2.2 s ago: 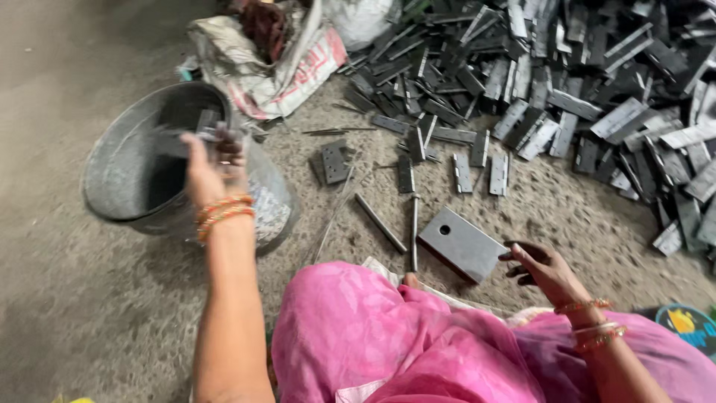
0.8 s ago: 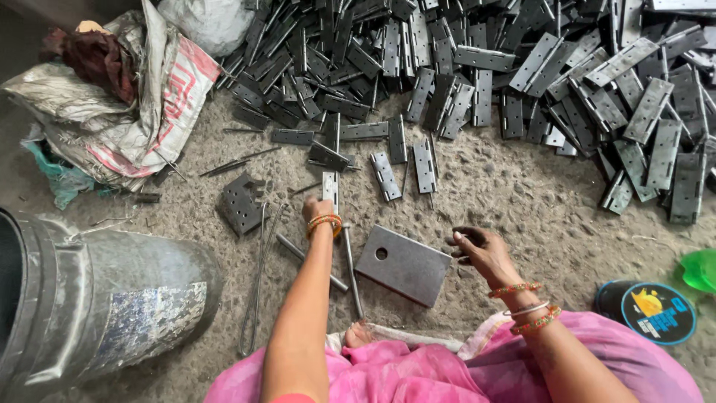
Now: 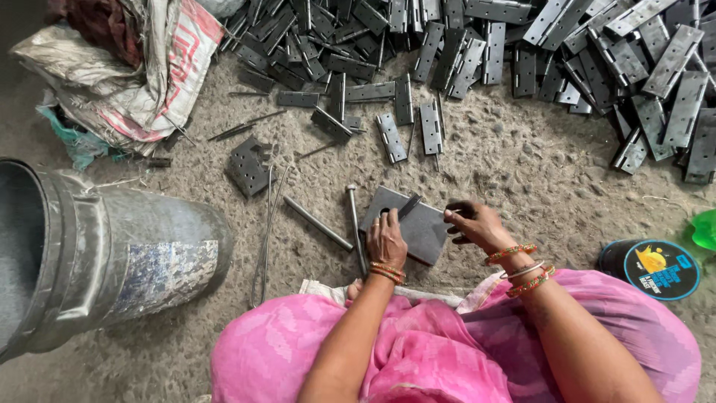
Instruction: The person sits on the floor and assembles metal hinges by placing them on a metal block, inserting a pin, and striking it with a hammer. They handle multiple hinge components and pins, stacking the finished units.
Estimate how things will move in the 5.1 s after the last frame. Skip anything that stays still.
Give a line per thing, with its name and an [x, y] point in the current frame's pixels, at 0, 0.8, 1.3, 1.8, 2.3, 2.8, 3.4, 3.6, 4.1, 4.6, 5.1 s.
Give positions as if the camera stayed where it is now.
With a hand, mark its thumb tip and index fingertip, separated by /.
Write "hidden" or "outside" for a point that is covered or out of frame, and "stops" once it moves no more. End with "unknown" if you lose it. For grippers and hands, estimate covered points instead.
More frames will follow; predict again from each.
long steel bolt used as a hammer: [357, 229] [357, 229] [357, 229] [357, 229] [362, 208] [367, 85] [383, 163] [391, 144] [369, 187] [365, 207] [350, 208]
dark steel hinge: [404, 210] [434, 212] [443, 200] [441, 200] [427, 182] [422, 188] [403, 198] [408, 201] [401, 208] [407, 213] [415, 217]
left hand: [392, 229]/[393, 210] [425, 221]/[429, 217] [430, 220]/[431, 208] [434, 202]/[434, 200] [362, 224]/[357, 216] [370, 137]/[362, 115] [378, 191]/[376, 186] [382, 179]/[377, 163] [371, 210]/[369, 213] [371, 209]/[368, 218] [358, 206]/[355, 213]
right hand: [446, 210]/[444, 207] [437, 204]/[435, 197] [448, 203]/[439, 191] [442, 195]/[443, 187] [428, 193]/[430, 168] [430, 192]/[430, 178] [417, 198]/[416, 191] [416, 199]/[418, 192] [411, 218]/[421, 187] [421, 214]/[436, 200] [424, 202]/[431, 189]

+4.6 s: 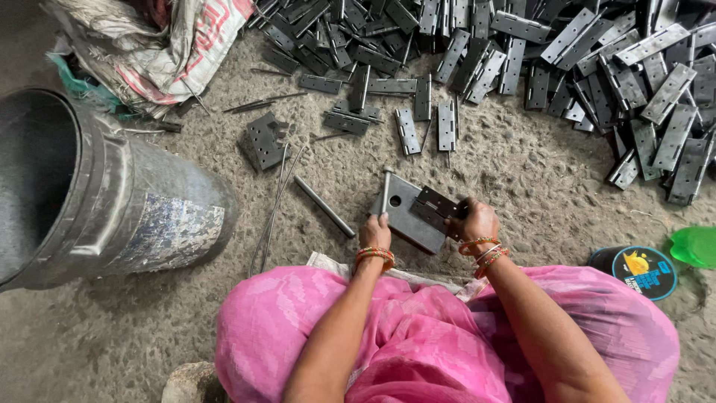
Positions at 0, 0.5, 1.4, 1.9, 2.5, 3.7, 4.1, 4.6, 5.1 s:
long steel bolt used as a hammer: [384, 204] [366, 204] [440, 196] [339, 202] [338, 212] stops
dark steel hinge: [439, 210] [454, 210] [449, 202] [443, 210] [269, 133] hidden hidden hidden hidden
left hand: [388, 206]/[383, 216] [376, 202]/[371, 209] [428, 219]/[423, 205] [376, 200]/[375, 203] [250, 151]/[261, 154] [303, 243]/[312, 237] [397, 278]/[403, 268] [357, 341]/[370, 325] [290, 375]/[305, 354]
right hand: [443, 216]/[458, 204] [450, 203]/[458, 191] [437, 195]/[437, 187] [446, 193]/[447, 197] [457, 184]/[442, 187] [399, 242]/[400, 218] [385, 273]/[389, 257] [413, 320]/[416, 313] [388, 332]/[380, 318]

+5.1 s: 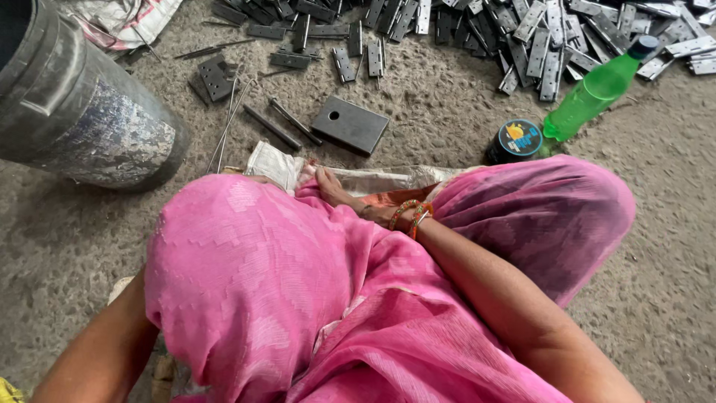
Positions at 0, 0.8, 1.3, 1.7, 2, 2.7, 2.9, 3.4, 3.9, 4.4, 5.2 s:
shiny steel hinge: [343, 64] [343, 64] [343, 64] [343, 64] [343, 64] [320, 96] [314, 80] [341, 126] [383, 137] [378, 141] [373, 153]
left hand: [247, 221]/[262, 209] [321, 128]/[315, 120] [361, 105]/[342, 78] [335, 105]/[323, 84] [345, 101]/[331, 84] [325, 115]/[330, 120] [320, 105]/[322, 104] [338, 162]/[334, 154] [381, 168]/[371, 166] [366, 165]/[362, 162] [367, 167]/[372, 171]
right hand: [348, 231]/[340, 226] [392, 176]/[390, 174] [384, 169]/[382, 171] [380, 170]/[377, 171] [383, 172]/[379, 175] [372, 174]/[370, 175] [372, 177]/[370, 177] [374, 179]/[372, 179] [386, 151]/[384, 158] [384, 157]/[380, 154] [385, 159]/[383, 155]

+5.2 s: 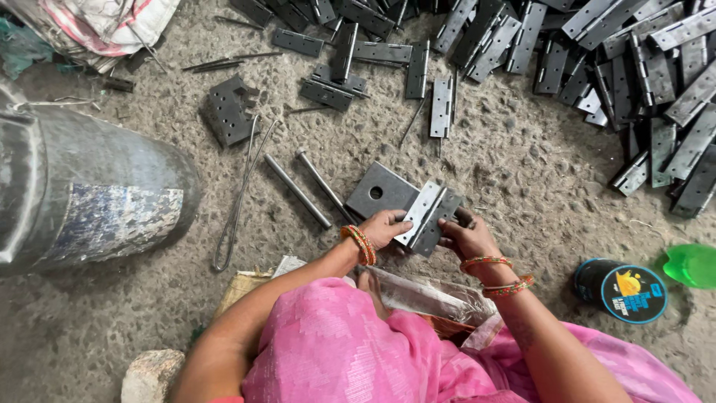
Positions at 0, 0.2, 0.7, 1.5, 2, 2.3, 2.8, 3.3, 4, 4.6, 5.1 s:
long steel bolt used as a hammer: [327, 188] [327, 188] [327, 188] [327, 188] [327, 188] [327, 188] [327, 188] [325, 183] [352, 87] [357, 140] [363, 178]
shiny steel hinge: [427, 218] [448, 219] [477, 221] [488, 208] stops
shiny steel hinge: [441, 107] [441, 107] [439, 109] [437, 169] [468, 201] [493, 132] [456, 118] [413, 167] [412, 176] [405, 185] [405, 184]
left hand: [416, 225]/[420, 223] [421, 214]/[418, 207] [445, 130]/[423, 116] [434, 188]/[425, 173] [383, 202]/[390, 198] [355, 209]/[357, 202] [349, 197]/[348, 194] [351, 184]/[334, 189] [353, 123]/[353, 117] [355, 160]/[351, 157] [361, 193]/[358, 192]
right hand: [440, 218]/[437, 208] [456, 213]/[455, 202] [486, 215]/[501, 200] [461, 198]/[451, 188] [474, 195]/[464, 186] [476, 153]/[493, 126] [453, 137]/[465, 101] [412, 182]/[410, 148] [410, 183]/[414, 164] [414, 188]/[411, 171] [408, 201]/[416, 173]

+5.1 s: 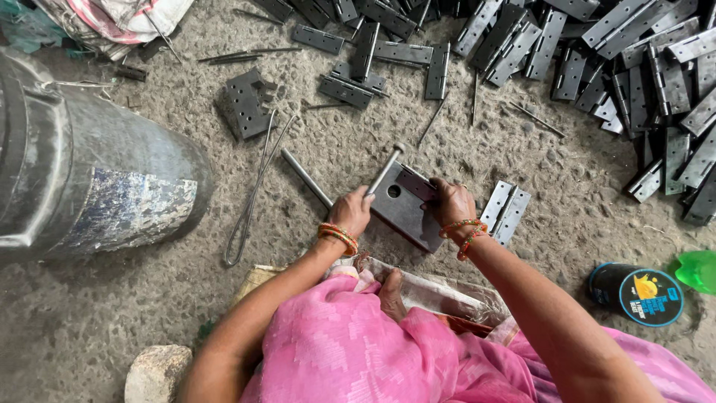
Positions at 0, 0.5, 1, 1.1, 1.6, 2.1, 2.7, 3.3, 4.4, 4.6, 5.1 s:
long steel bolt used as a hammer: [380, 177] [364, 125] [383, 182] [385, 187] [384, 184] [412, 147] [394, 179] [364, 188] [364, 188] [363, 186] [195, 190]
shiny steel hinge: [420, 186] [409, 199] [411, 194] [411, 196] [419, 190] [430, 180] [437, 175] [460, 168] [407, 177] [414, 176] [413, 181]
left hand: [373, 193]/[369, 192] [363, 169]/[362, 163] [372, 208]/[360, 214] [377, 212]/[368, 212] [374, 208]/[363, 212] [392, 178]/[386, 171] [388, 192]/[376, 195] [364, 200]/[353, 208] [370, 200]/[358, 208] [369, 194]/[359, 204] [310, 184]/[315, 167]
right hand: [420, 203]/[430, 175] [414, 210]/[420, 193] [423, 210]/[430, 207] [424, 210]/[431, 207] [425, 193]/[439, 176] [433, 192]/[441, 182] [430, 200]/[440, 185] [465, 149]/[474, 153] [402, 182]/[406, 161] [411, 186]/[417, 170] [407, 184]/[406, 167]

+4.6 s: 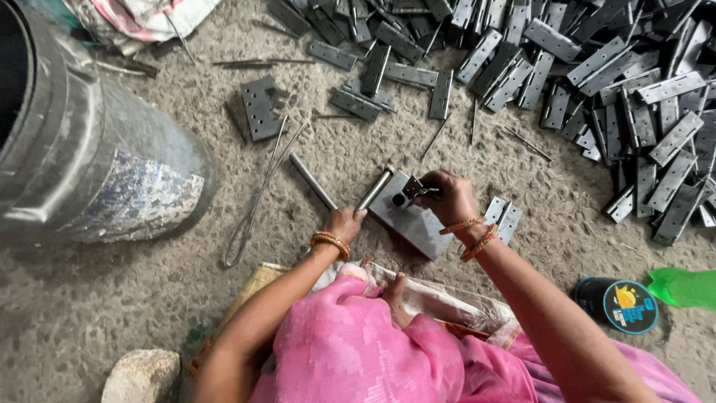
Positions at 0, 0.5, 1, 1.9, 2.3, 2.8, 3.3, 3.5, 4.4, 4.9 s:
long steel bolt used as a hammer: [370, 195] [305, 154] [402, 104] [354, 185] [355, 189] [355, 199] stops
shiny steel hinge: [418, 189] [416, 193] [415, 193] [471, 219] [501, 228] stops
dark steel hinge: [355, 105] [355, 105] [355, 105] [355, 105] [355, 105] [352, 108] [349, 117] [366, 132] [442, 224] [455, 221]
left hand: [370, 205]/[358, 215] [346, 179]/[349, 164] [365, 159]/[362, 163] [347, 193]/[336, 202] [345, 206]/[332, 208] [362, 113]/[340, 117] [350, 128]/[338, 129] [361, 138]/[361, 139] [416, 241]/[413, 232] [431, 225]/[429, 223]
right hand: [414, 198]/[421, 184] [410, 197]/[410, 181] [412, 193]/[411, 179] [470, 196]/[471, 189] [518, 206]/[532, 195] [506, 236]/[506, 224] [476, 244]/[472, 235] [467, 241]/[463, 232] [438, 233]/[432, 232] [450, 228]/[447, 219]

